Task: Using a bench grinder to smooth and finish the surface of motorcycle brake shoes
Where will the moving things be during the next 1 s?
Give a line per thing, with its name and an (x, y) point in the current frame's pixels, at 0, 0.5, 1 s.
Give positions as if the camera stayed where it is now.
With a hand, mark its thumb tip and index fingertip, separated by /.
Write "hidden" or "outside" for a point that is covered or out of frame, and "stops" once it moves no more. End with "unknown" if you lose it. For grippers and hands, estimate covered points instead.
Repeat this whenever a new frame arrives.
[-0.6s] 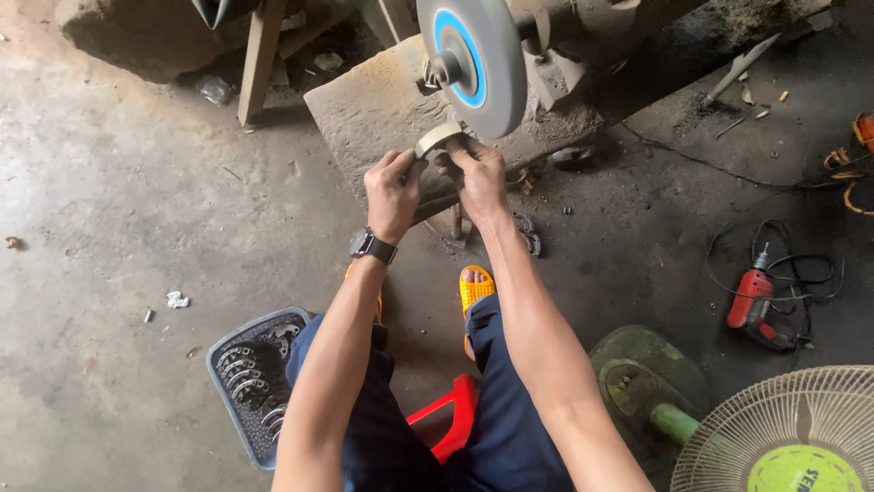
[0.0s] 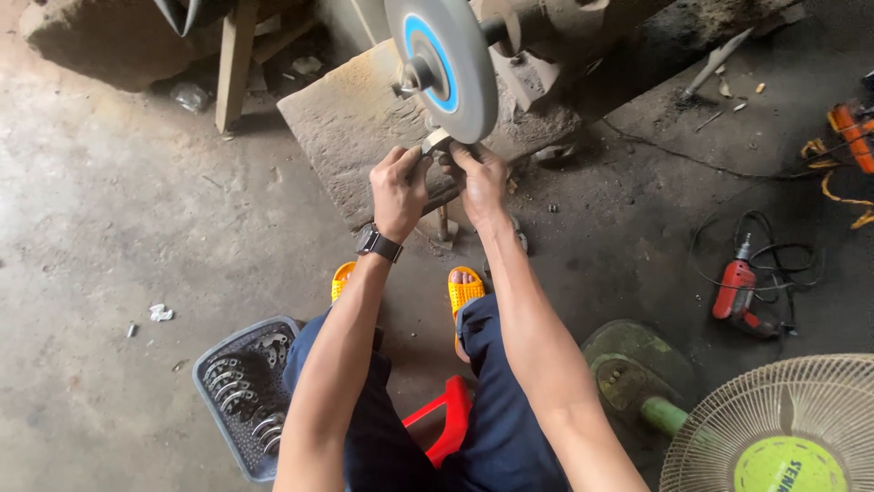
left hand: (427, 157)/(425, 166) (429, 161)/(426, 168) (410, 170)/(406, 181)
right hand: (451, 141)/(449, 141) (456, 142)/(453, 139) (434, 145)/(428, 143)

